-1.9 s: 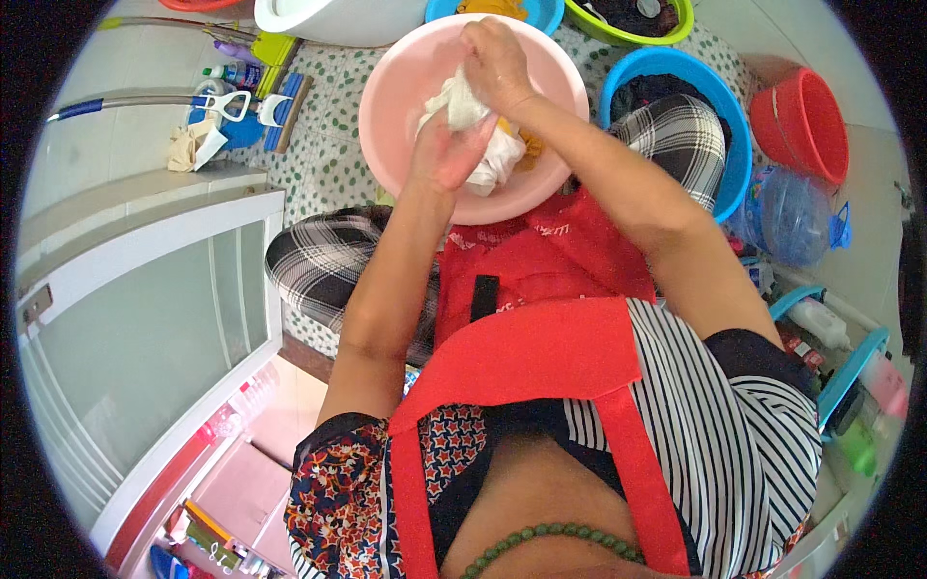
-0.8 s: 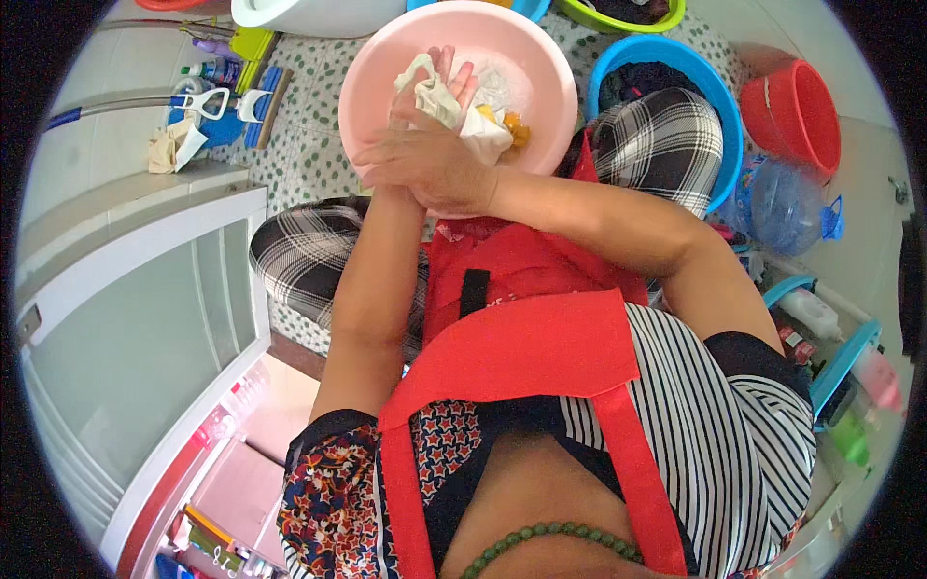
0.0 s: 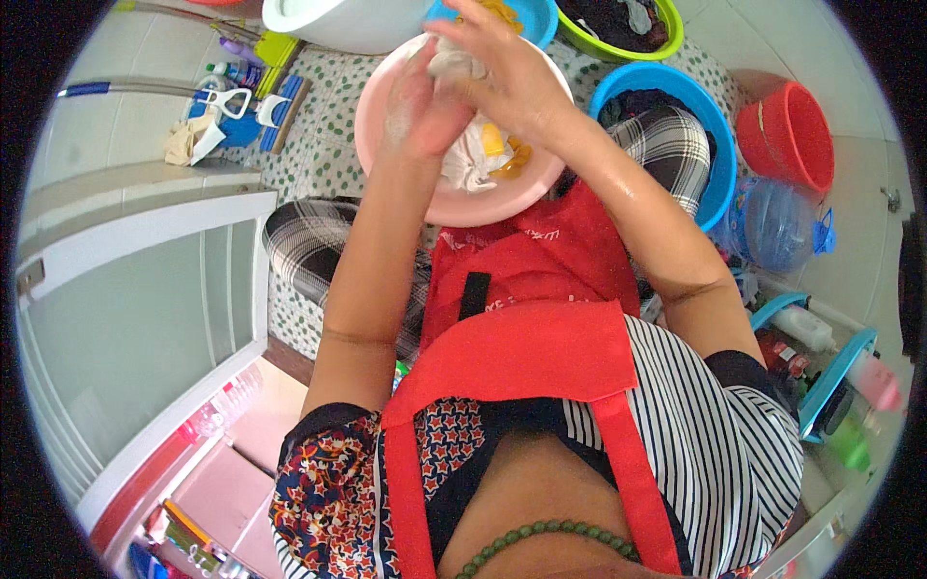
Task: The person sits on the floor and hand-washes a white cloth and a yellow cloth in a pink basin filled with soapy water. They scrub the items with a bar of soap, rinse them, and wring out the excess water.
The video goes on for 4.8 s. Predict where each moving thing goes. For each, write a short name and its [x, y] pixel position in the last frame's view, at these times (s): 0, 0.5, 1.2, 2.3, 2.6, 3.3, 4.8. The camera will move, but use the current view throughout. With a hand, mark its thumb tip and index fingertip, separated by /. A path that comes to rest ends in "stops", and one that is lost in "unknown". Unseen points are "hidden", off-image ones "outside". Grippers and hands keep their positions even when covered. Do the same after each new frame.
white cloth with yellow patch: [471, 130] [482, 133] [451, 123] [478, 133] [443, 120] [466, 118] [451, 130]
left hand: [433, 43]/[464, 32] [445, 99]/[477, 97] [420, 90]/[449, 86] [457, 109]/[474, 97] [429, 106]/[451, 93] [431, 65]/[461, 59] [421, 98]/[443, 87]
right hand: [459, 56]/[447, 35] [462, 94]/[467, 85] [416, 175]/[407, 160] [461, 97]/[471, 95] [429, 154]/[434, 142] [463, 71]/[470, 60] [425, 144]/[440, 123]

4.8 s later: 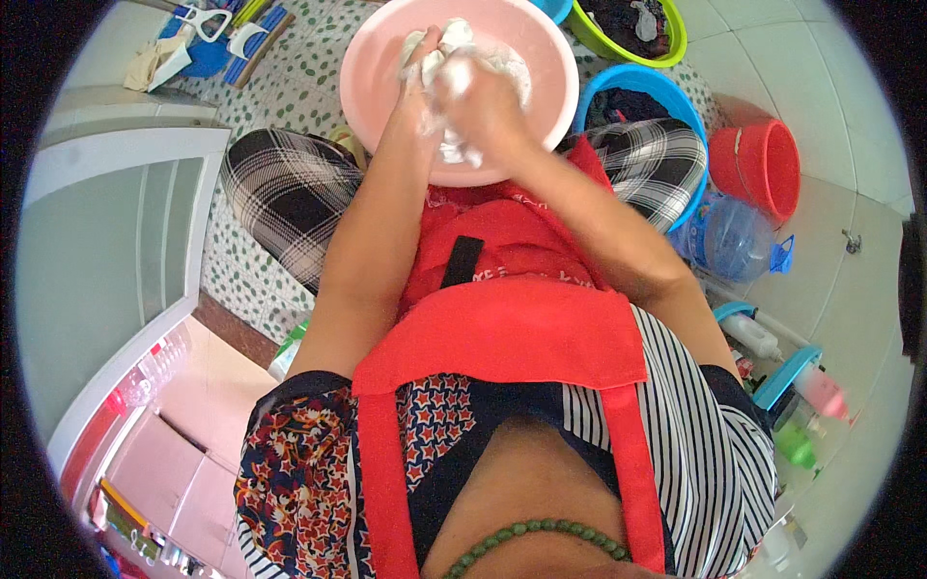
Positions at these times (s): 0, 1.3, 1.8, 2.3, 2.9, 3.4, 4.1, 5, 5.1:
white cloth with yellow patch: [461, 75] [454, 71] [469, 79] [463, 83] [443, 67] [424, 57] [465, 82] [462, 104] [480, 92]
left hand: [436, 36]/[461, 31] [410, 31]/[459, 34] [461, 31]/[480, 41] [437, 29]/[466, 27] [413, 39]/[441, 43] [401, 28]/[434, 24] [416, 31]/[462, 35] [441, 44]/[462, 50] [461, 42]/[477, 44]
right hand: [434, 82]/[452, 65] [455, 93]/[450, 72] [468, 46]/[485, 48] [458, 45]/[473, 37] [390, 113]/[405, 88] [402, 71]/[422, 50] [440, 91]/[436, 49] [444, 61]/[458, 49] [474, 40]/[487, 38]

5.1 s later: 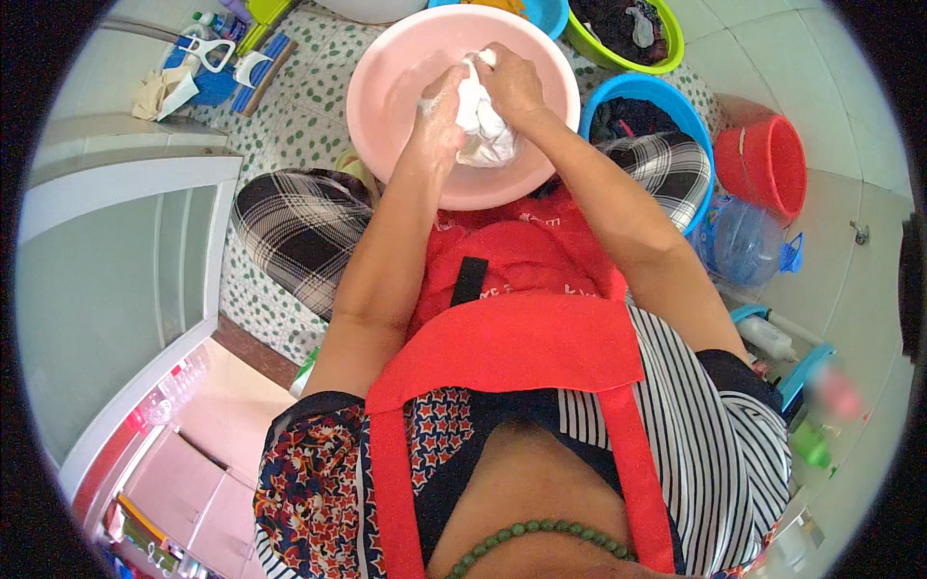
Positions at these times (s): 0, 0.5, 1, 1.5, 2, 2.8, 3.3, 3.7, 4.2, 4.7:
white cloth with yellow patch: [479, 116] [480, 117] [480, 114] [504, 128] [493, 123] [483, 89] [474, 88] [478, 100] [469, 90] [471, 112]
left hand: [457, 66]/[473, 67] [462, 67]/[475, 69] [448, 64]/[458, 73] [495, 115]/[494, 101] [499, 100]/[492, 66] [466, 53]/outside [459, 72]/[460, 24] [471, 82]/[476, 57] [413, 61]/[398, 56] [405, 27]/[422, 17]
right hand: [469, 64]/[482, 60] [472, 64]/[486, 60] [496, 64]/[502, 63] [525, 94]/[533, 67] [515, 100]/[506, 66] [487, 29]/outside [503, 53]/[480, 26] [505, 81]/[488, 67] [551, 47]/[558, 38] [427, 33]/[420, 24]

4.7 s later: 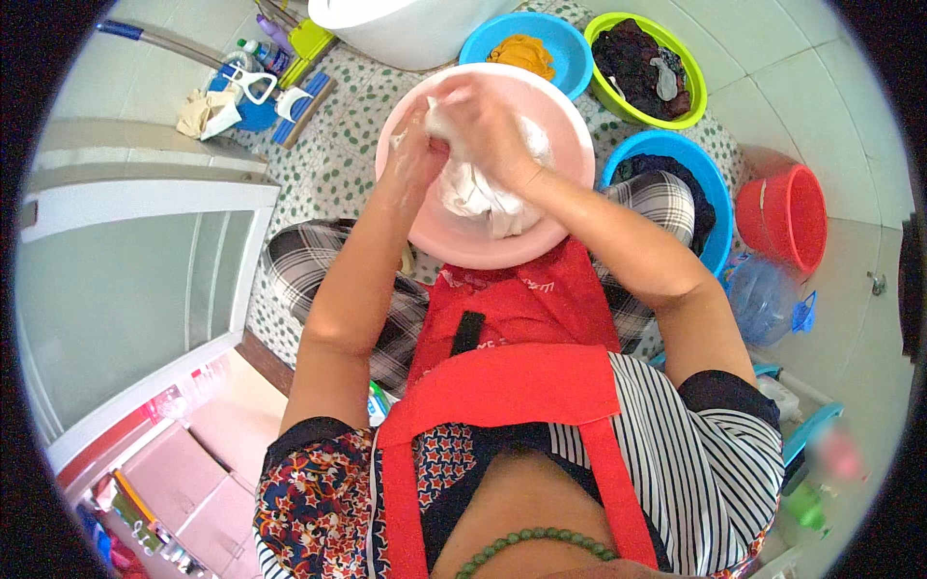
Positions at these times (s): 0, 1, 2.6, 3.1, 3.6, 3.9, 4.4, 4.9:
white cloth with yellow patch: [485, 181] [487, 184] [491, 183] [495, 158] [486, 181] [500, 167] [492, 176] [515, 153]
left hand: [429, 92]/[446, 83] [428, 91]/[447, 85] [456, 96]/[475, 97] [471, 98]/[483, 100] [484, 135]/[483, 121] [443, 91]/[459, 86] [434, 65]/[468, 69] [457, 114]/[511, 123]
right hand: [443, 108]/[437, 98] [422, 129]/[417, 128] [450, 81]/[448, 73] [504, 37]/[500, 31] [433, 119]/[432, 107] [416, 124]/[410, 107] [455, 76]/[449, 67] [466, 105]/[485, 91]

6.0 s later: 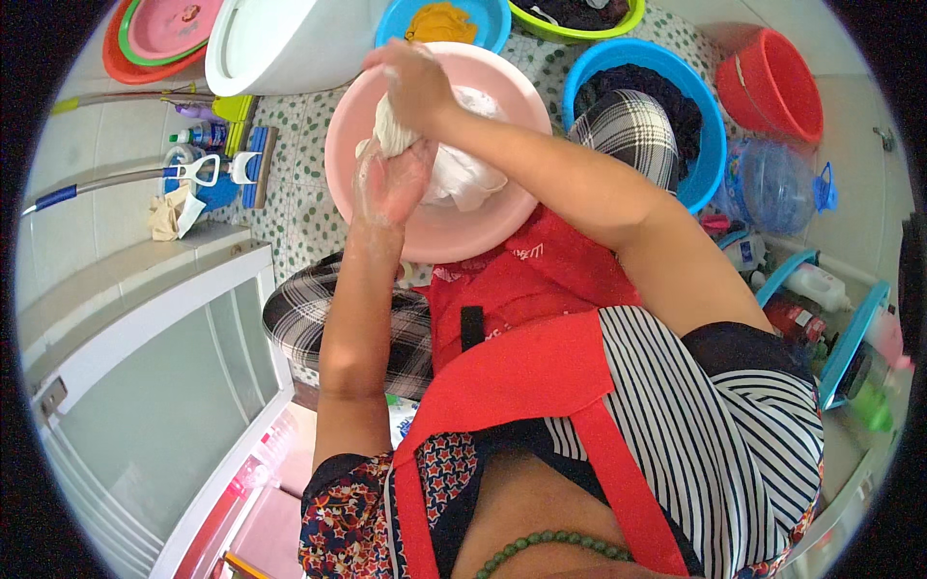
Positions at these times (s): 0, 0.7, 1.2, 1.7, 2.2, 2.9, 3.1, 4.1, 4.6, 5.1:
white cloth with yellow patch: [442, 152] [440, 163] [432, 178] [430, 150] [409, 163] [426, 159] [416, 158] [400, 169] [397, 176] [397, 180]
left hand: [385, 125]/[410, 96] [397, 133]/[403, 97] [300, 96]/[366, 73] [390, 130]/[419, 113] [389, 127]/[409, 112] [384, 128]/[405, 113] [369, 121]/[388, 109] [362, 148]/[397, 126] [360, 157]/[390, 150] [373, 150]/[397, 135]
right hand: [378, 102]/[361, 82] [377, 118]/[357, 101] [361, 127]/[348, 98] [398, 115]/[408, 104] [389, 146]/[398, 133] [395, 138]/[409, 121] [396, 141]/[396, 121] [382, 218]/[380, 191] [385, 229]/[375, 204] [392, 194]/[388, 173]

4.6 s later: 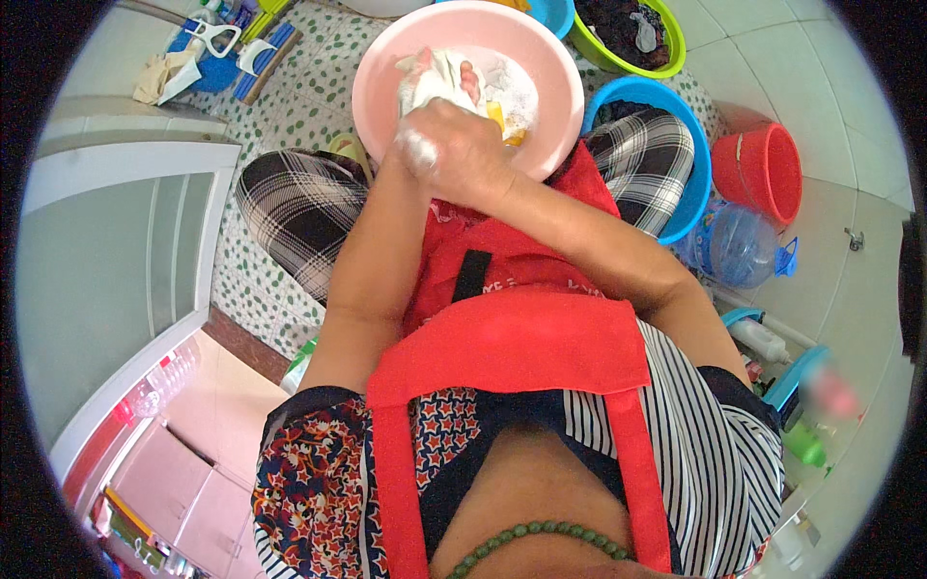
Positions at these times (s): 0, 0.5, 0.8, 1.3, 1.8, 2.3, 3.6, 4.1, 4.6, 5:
left hand: [424, 58]/[459, 63] [438, 58]/[465, 57] [417, 33]/[453, 34] [413, 47]/[465, 46] [436, 53]/[464, 47] [438, 53]/[458, 54] [444, 63]/[472, 55] [434, 52]/[464, 47] [431, 50]/[456, 41] [425, 43]/[450, 37]
right hand: [423, 129]/[426, 101] [442, 101]/[448, 81] [454, 103]/[467, 59] [443, 119]/[435, 101] [459, 77]/[469, 67] [428, 103]/[440, 90] [478, 48]/[486, 49] [469, 46]/[475, 51] [460, 56]/[467, 56] [490, 36]/[496, 31]

